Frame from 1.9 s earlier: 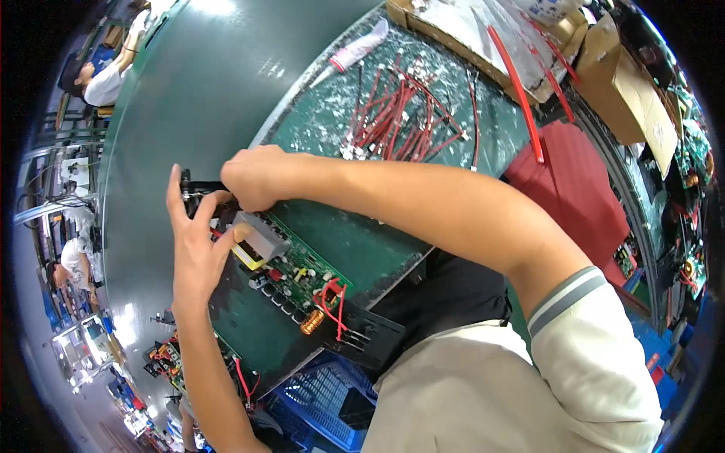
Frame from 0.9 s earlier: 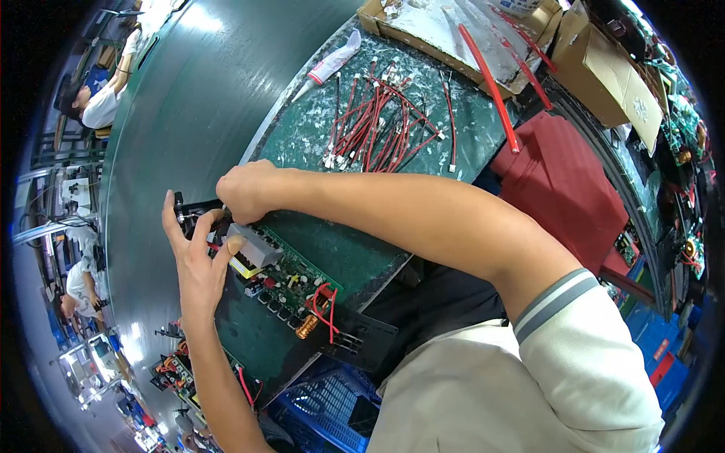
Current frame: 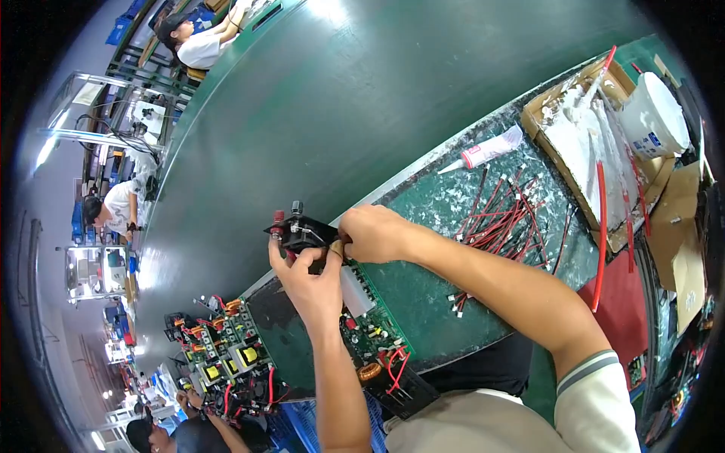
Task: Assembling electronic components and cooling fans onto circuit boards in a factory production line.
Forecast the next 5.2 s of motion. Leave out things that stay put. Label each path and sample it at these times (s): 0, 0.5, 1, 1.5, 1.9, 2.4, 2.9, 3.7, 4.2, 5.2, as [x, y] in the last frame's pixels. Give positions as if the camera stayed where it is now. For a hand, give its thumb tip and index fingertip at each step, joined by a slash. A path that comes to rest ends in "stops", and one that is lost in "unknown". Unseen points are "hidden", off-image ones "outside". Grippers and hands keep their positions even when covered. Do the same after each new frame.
black cooling fan panel: [304, 236] [306, 234] [308, 235] [314, 240] [307, 242] [307, 235] [305, 234] [312, 231] [306, 222] [310, 218]
white and pink glue tube: [488, 149] [488, 149] [488, 149] [488, 149] [488, 149] [488, 149] [488, 149] [488, 149] [488, 149] [338, 263]
left hand: [333, 246]/[324, 253] [329, 243]/[325, 254] [301, 242]/[287, 243] [334, 300]/[331, 248] [335, 295]/[330, 252] [330, 290]/[329, 246] [331, 291]/[324, 246] [328, 287]/[326, 245] [327, 285]/[326, 238] [353, 281]/[310, 229]
right hand: [351, 247]/[354, 244] [351, 246]/[355, 244] [347, 244]/[351, 241] [352, 250]/[354, 249] [351, 251]/[354, 251] [349, 246]/[351, 245] [350, 246]/[348, 243] [350, 248]/[350, 243] [349, 250]/[342, 240] [384, 258]/[352, 232]

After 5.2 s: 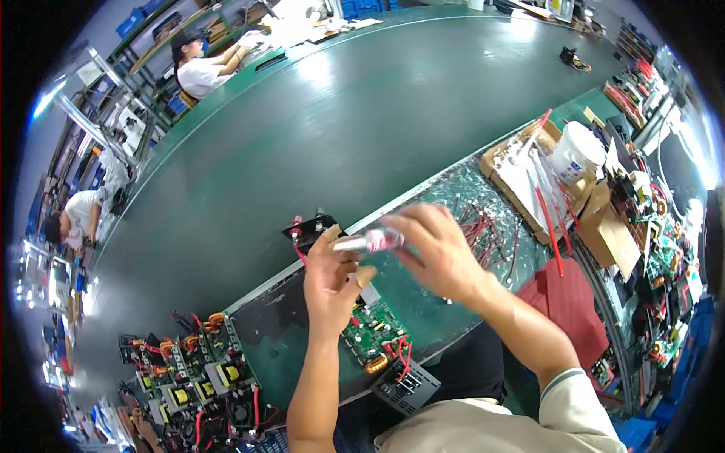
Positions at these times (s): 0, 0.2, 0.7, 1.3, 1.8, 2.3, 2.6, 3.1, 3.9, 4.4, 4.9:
green circuit board: [369, 325] [369, 325] [369, 325] [368, 326] [368, 326] [369, 325] [370, 326] [363, 323] [369, 318] [353, 307] [354, 311]
black vented socket panel: [407, 387] [407, 387] [407, 387] [407, 387] [407, 387] [407, 387] [407, 387] [407, 387] [398, 388] [438, 213] [391, 231]
black cooling fan panel: [310, 234] [310, 234] [310, 234] [315, 249] [314, 249] [315, 247] [316, 247] [323, 242] [319, 237] [261, 319] [267, 308]
white and pink glue tube: [376, 240] [354, 260] [405, 232] [395, 255] [392, 259] [393, 258] [393, 258] [432, 216] [445, 187] stops
left hand: [370, 271]/[336, 227] [363, 267]/[323, 227] [365, 268]/[336, 235] [373, 289]/[337, 246] [372, 290]/[336, 243] [373, 290]/[339, 243] [372, 290]/[340, 244] [348, 276]/[322, 234] [375, 295]/[383, 267] [338, 301]/[321, 286] [320, 264]/[301, 253]
right hand: [399, 248]/[386, 219] [382, 269]/[374, 225] [432, 215]/[402, 215] [403, 252]/[391, 247] [399, 256]/[387, 252] [401, 254]/[389, 252] [402, 255]/[390, 252] [441, 203]/[437, 198] [394, 370]/[408, 357] [420, 267]/[413, 265] [487, 243]/[485, 238]

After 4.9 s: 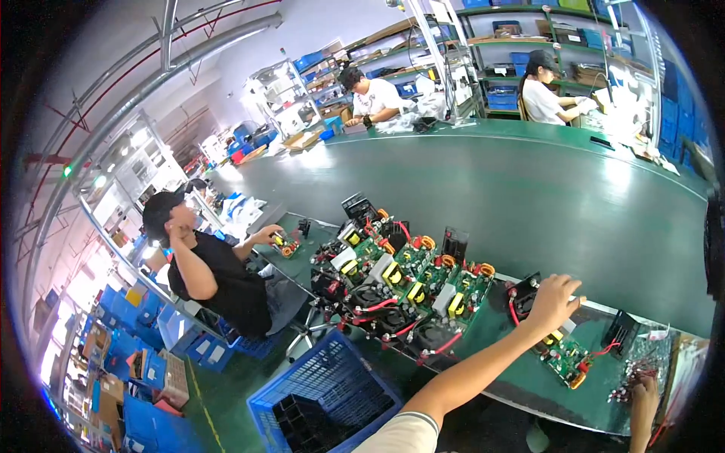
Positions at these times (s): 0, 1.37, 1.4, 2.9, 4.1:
red and black connector wire: hidden [633, 362] [634, 360] [596, 366] [582, 336]
left hand: [580, 306]/[577, 289] [633, 352]/[634, 346] [636, 344]/[636, 341] outside/[577, 451] [545, 380]/[558, 346]
right hand: [637, 394]/[640, 390] [624, 379]/[631, 373] [625, 379]/[632, 373] [589, 368]/[587, 362] [567, 346]/[570, 339]

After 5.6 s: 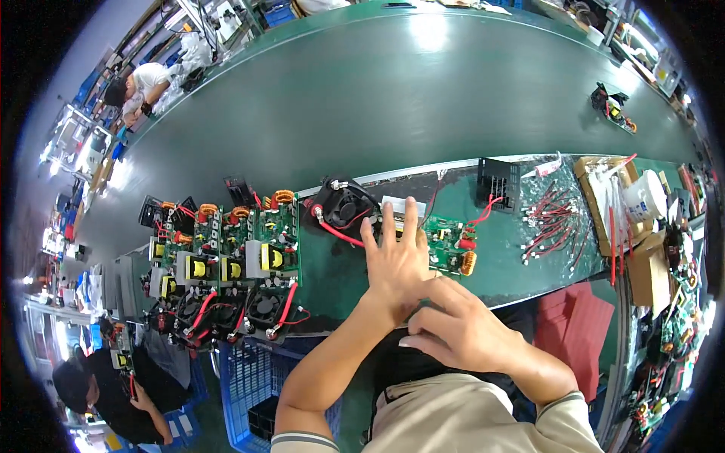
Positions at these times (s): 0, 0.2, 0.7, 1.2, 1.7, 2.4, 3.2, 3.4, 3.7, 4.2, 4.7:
green circuit board: [435, 243] [437, 242] [438, 233] [457, 210] stops
black vented socket panel: [498, 185] [498, 185] [498, 185] [498, 185] [498, 185] [494, 186] [524, 211] [519, 222] [512, 221] [532, 205] [520, 213]
red and black connector wire: [434, 197] [434, 197] [434, 197] [434, 197] [440, 185] [420, 178] [422, 186] [424, 185] [424, 184] [429, 185] [454, 210]
left hand: [423, 250]/[416, 231] [430, 266]/[415, 231] [398, 267]/[411, 239] [419, 207]/[407, 165] [423, 189]/[422, 157] [433, 184]/[433, 173] [443, 187]/[442, 174] [445, 187]/[443, 176] [443, 185]/[444, 175] [449, 187]/[448, 175] [467, 210]/[471, 198]
right hand: [411, 342]/[407, 321] [414, 336]/[419, 323] [468, 277]/[481, 237] [464, 178]/[465, 151] [451, 174]/[451, 169] [503, 185]/[502, 147] [524, 217]/[538, 187] [521, 242]/[538, 195] [538, 245]/[527, 212] [554, 218]/[545, 202] [528, 224]/[536, 216]

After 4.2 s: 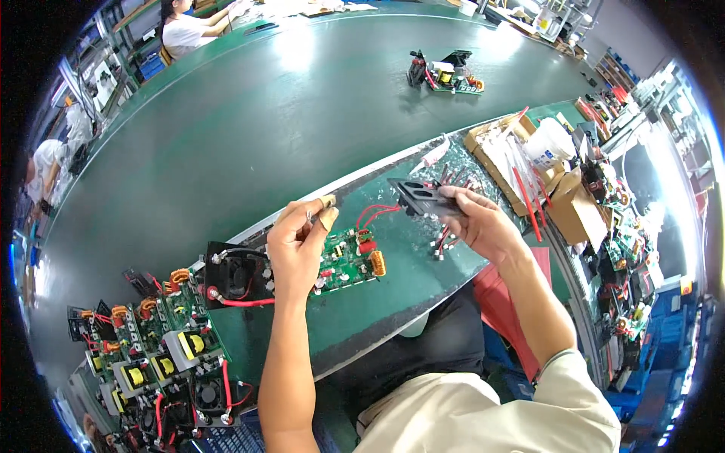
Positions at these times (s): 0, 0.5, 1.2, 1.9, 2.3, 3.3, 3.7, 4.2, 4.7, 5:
black vented socket panel: [426, 198] [417, 209] [387, 203] [382, 207] [361, 217] [372, 190] [372, 190] [364, 184] [358, 203] [361, 200]
red and black connector wire: [310, 220] [343, 237] [355, 246] [350, 245] [356, 245] [370, 243] [369, 247] [342, 230] [346, 240] [347, 238]
left hand: [331, 214]/[327, 202] [357, 232]/[358, 218] [362, 248]/[365, 234] [359, 246]/[361, 233] [352, 250]/[355, 243] [359, 249]/[367, 237] [364, 252]/[370, 242] [345, 236]/[346, 221] [346, 239]/[350, 224] [348, 239]/[349, 226]
right hand: [453, 204]/[440, 190] [428, 217]/[434, 206] [392, 237]/[388, 225] [393, 239]/[391, 222] [376, 257]/[380, 222] [375, 237]/[374, 253] [374, 239]/[373, 252] [367, 210]/[371, 207] [378, 236]/[380, 211] [379, 237]/[378, 212]

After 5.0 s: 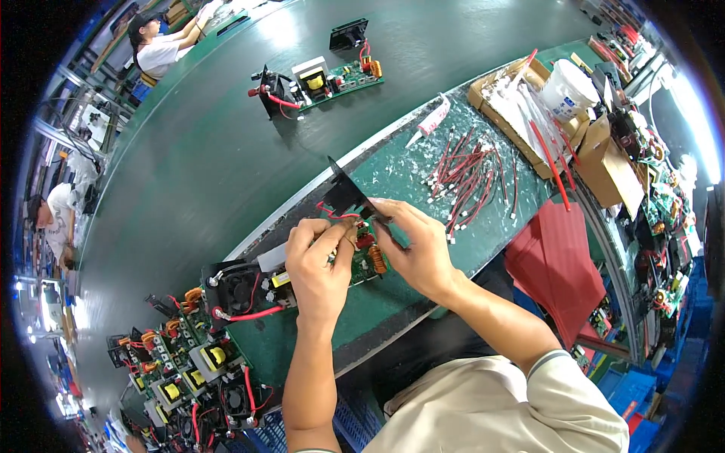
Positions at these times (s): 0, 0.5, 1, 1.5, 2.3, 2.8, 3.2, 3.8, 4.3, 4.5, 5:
green circuit board: [355, 258] [355, 258] [355, 258] [322, 259] [321, 249] [319, 254] [324, 260] [323, 261] [320, 263] [317, 260] [334, 256]
black vented socket panel: [349, 193] [347, 197] [345, 171] stops
red and black connector wire: [346, 233] [348, 231] [324, 222] stops
left hand: [346, 234]/[343, 221] [344, 237]/[345, 229] [337, 284]/[303, 219] [349, 291]/[306, 229] [346, 288]/[310, 231] [342, 289]/[305, 228] [338, 289]/[304, 225] [339, 284]/[303, 224] [344, 279]/[300, 223] [343, 281]/[299, 224] [335, 287]/[282, 230]
right hand: [379, 228]/[373, 201] [379, 237]/[371, 208] [385, 229]/[395, 206] [373, 283]/[350, 236] [369, 286]/[351, 243] [379, 290]/[349, 235] [382, 274]/[353, 236] [376, 270]/[352, 235] [365, 272]/[356, 235] [364, 272]/[355, 236] [436, 228]/[437, 192]

